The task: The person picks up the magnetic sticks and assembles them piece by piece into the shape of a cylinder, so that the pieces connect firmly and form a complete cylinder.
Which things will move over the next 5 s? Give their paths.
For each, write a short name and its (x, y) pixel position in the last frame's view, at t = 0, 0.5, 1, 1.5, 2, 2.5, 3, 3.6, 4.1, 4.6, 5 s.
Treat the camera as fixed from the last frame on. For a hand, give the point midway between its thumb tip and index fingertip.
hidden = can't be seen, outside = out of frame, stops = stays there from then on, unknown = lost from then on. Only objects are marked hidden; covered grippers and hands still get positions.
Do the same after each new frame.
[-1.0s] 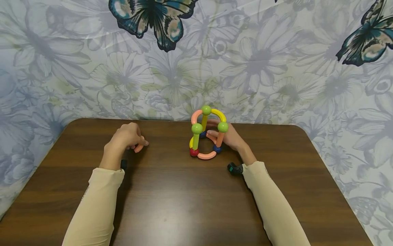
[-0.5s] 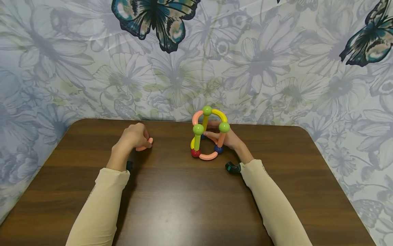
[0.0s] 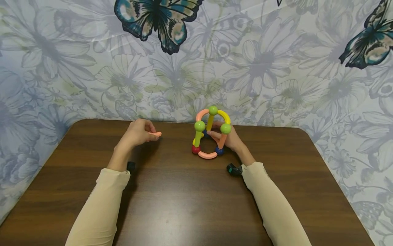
pink curved magnetic stick: (154, 135) (167, 125) (195, 137) (208, 133) (206, 131) (205, 131) (205, 131) (205, 134) (193, 131) (182, 121) (183, 119)
colorful magnetic stick-and-ball cylinder frame: (211, 133) (211, 131) (212, 130) (211, 131) (210, 131) (209, 132) (208, 132) (207, 132) (201, 132) (195, 129) (197, 127)
left hand: (152, 136) (166, 128) (192, 137) (205, 130) (203, 128) (203, 132) (191, 143) (191, 143) (185, 137) (180, 129) (185, 144)

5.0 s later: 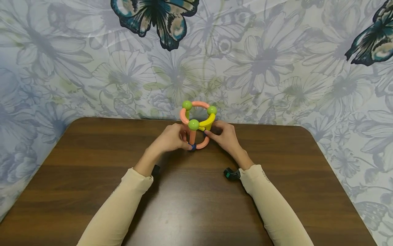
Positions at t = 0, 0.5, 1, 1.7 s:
pink curved magnetic stick: (183, 118) (183, 117) (186, 106) (186, 106)
left hand: (185, 143) (188, 145) (183, 138) (181, 136)

